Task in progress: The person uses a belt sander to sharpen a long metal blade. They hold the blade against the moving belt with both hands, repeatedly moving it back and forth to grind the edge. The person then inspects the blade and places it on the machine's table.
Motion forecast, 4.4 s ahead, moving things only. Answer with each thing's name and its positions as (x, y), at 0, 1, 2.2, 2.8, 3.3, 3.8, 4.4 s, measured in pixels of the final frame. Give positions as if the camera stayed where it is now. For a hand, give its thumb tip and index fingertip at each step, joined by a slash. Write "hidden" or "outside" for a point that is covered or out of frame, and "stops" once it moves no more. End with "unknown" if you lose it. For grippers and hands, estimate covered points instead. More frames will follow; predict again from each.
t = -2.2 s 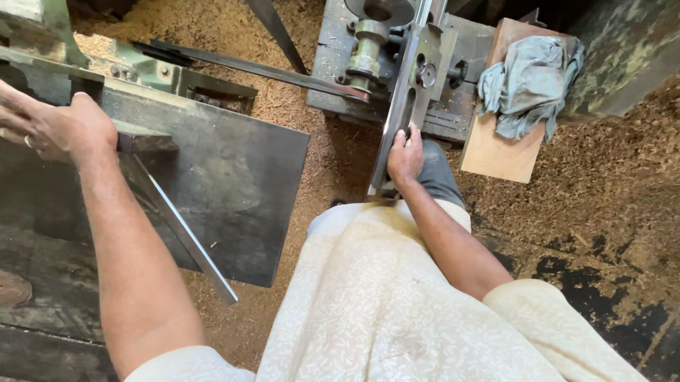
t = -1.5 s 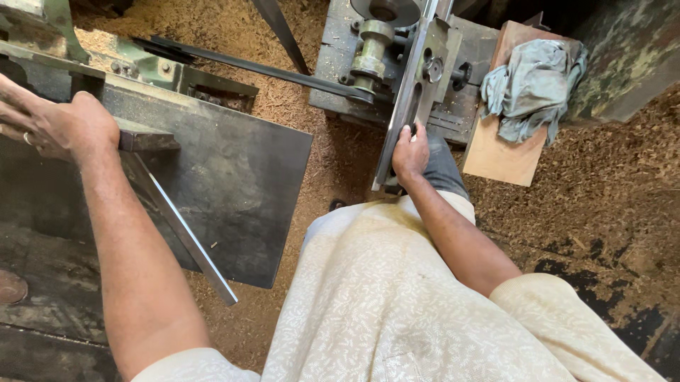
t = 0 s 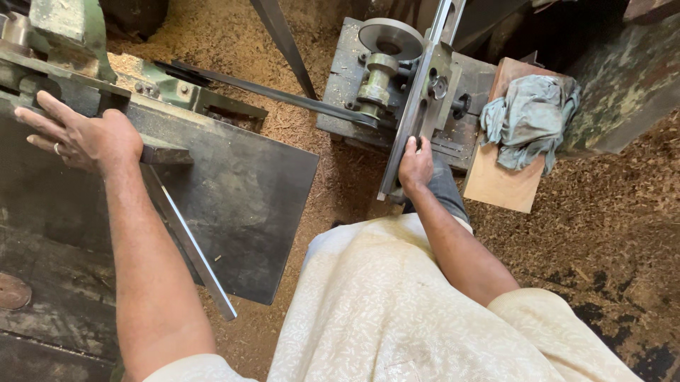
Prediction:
sliding metal holder with long clamped blade: (425, 98) (427, 91) (431, 84) (433, 82) (433, 75) (435, 73) (435, 70)
left hand: (97, 124)/(28, 89) (105, 128)/(35, 95) (108, 126)/(32, 94) (109, 126)/(40, 104) (111, 125)/(87, 128) (112, 128)/(84, 130) (112, 132)/(77, 129)
right hand: (412, 136)/(424, 134) (416, 126)/(427, 125) (420, 112)/(431, 113) (421, 107)/(432, 108) (422, 105)/(432, 105) (423, 102)/(433, 103) (425, 98)/(434, 99)

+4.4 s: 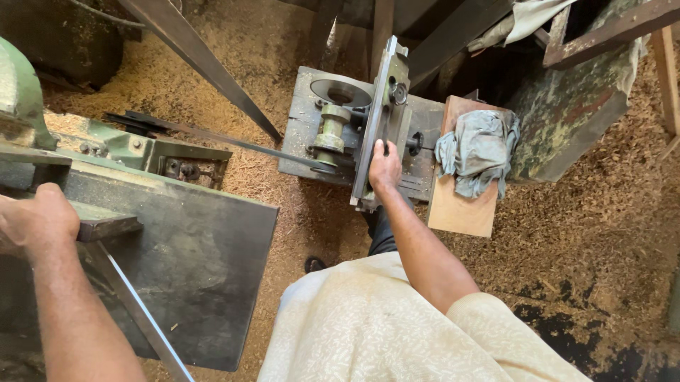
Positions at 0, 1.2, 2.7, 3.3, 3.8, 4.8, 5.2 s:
sliding metal holder with long clamped blade: (387, 114) (389, 105) (390, 95) (390, 92) (392, 86) (393, 75) (394, 70)
left hand: (48, 197)/(6, 198) (51, 201)/(3, 201) (47, 206)/outside (43, 209)/outside (44, 209)/(4, 213) (36, 211)/(5, 222) (36, 214)/(18, 224)
right hand: (379, 140)/(389, 139) (382, 130)/(389, 131) (385, 119)/(391, 122) (385, 113)/(392, 115) (386, 107)/(394, 110) (389, 96)/(395, 100) (390, 91)/(396, 97)

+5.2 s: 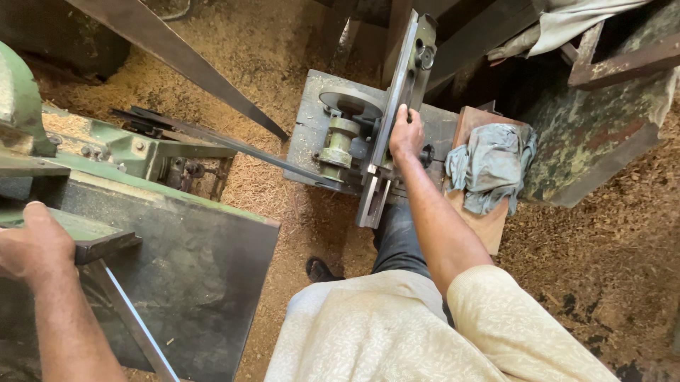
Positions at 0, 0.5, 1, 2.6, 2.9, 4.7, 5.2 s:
sliding metal holder with long clamped blade: (409, 81) (411, 76) (414, 66) (423, 40) (424, 33) stops
left hand: (40, 217)/(22, 226) (38, 209)/(37, 224) (37, 214)/(55, 219) (39, 228)/(60, 220) (42, 231)/(60, 224) unknown
right hand: (403, 102)/(409, 107) (406, 97)/(411, 102) (409, 89)/(413, 95) (419, 62)/(420, 70) (421, 55)/(421, 65) (424, 57)/(422, 67) (421, 61)/(420, 72)

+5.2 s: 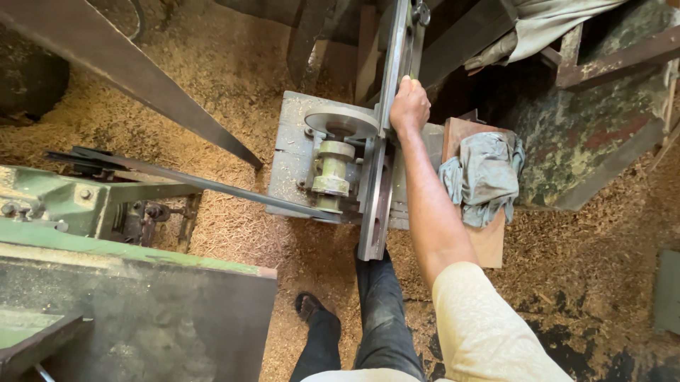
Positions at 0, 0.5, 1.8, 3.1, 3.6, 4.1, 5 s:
sliding metal holder with long clamped blade: (407, 42) (405, 56) (387, 154) (381, 199) (381, 184) (383, 176) (388, 155)
right hand: (407, 75)/(404, 87) (403, 87)/(400, 99) (380, 199)/(379, 203) (372, 239)/(385, 226) (375, 224)/(387, 211) (377, 211)/(389, 200) (381, 185)/(393, 176)

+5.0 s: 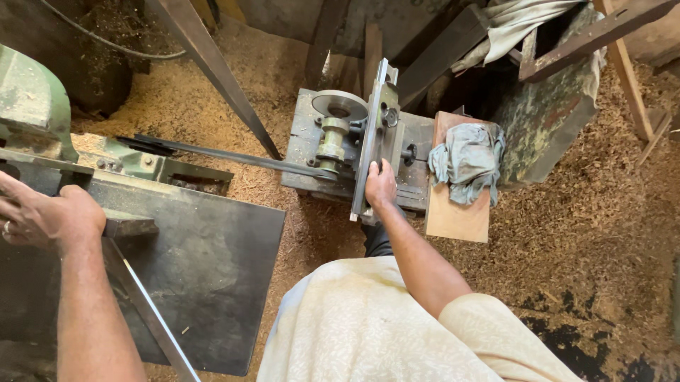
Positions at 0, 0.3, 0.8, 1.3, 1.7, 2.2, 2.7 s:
sliding metal holder with long clamped blade: (380, 136) (382, 130) (384, 122) (385, 110) (388, 105) (389, 95) (390, 87)
right hand: (374, 159)/(386, 155) (375, 153)/(387, 149) (377, 142)/(388, 140) (379, 131)/(390, 129) (380, 124)/(391, 123) (383, 116)/(392, 115) (385, 109)/(391, 109)

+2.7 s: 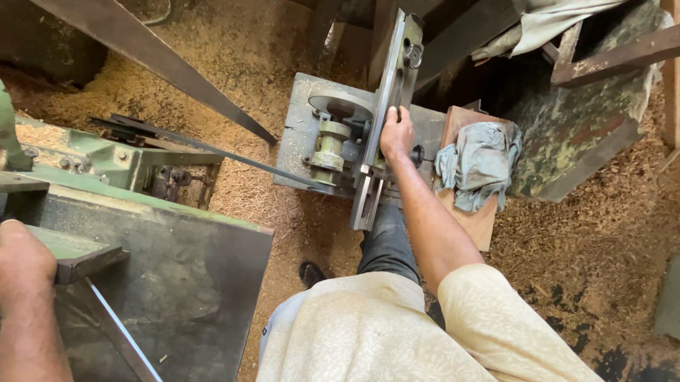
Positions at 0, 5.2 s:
sliding metal holder with long clamped blade: (401, 80) (391, 108)
left hand: (21, 238)/(31, 241) (32, 210)/(23, 213)
right hand: (393, 105)/(400, 104) (386, 142)/(384, 150)

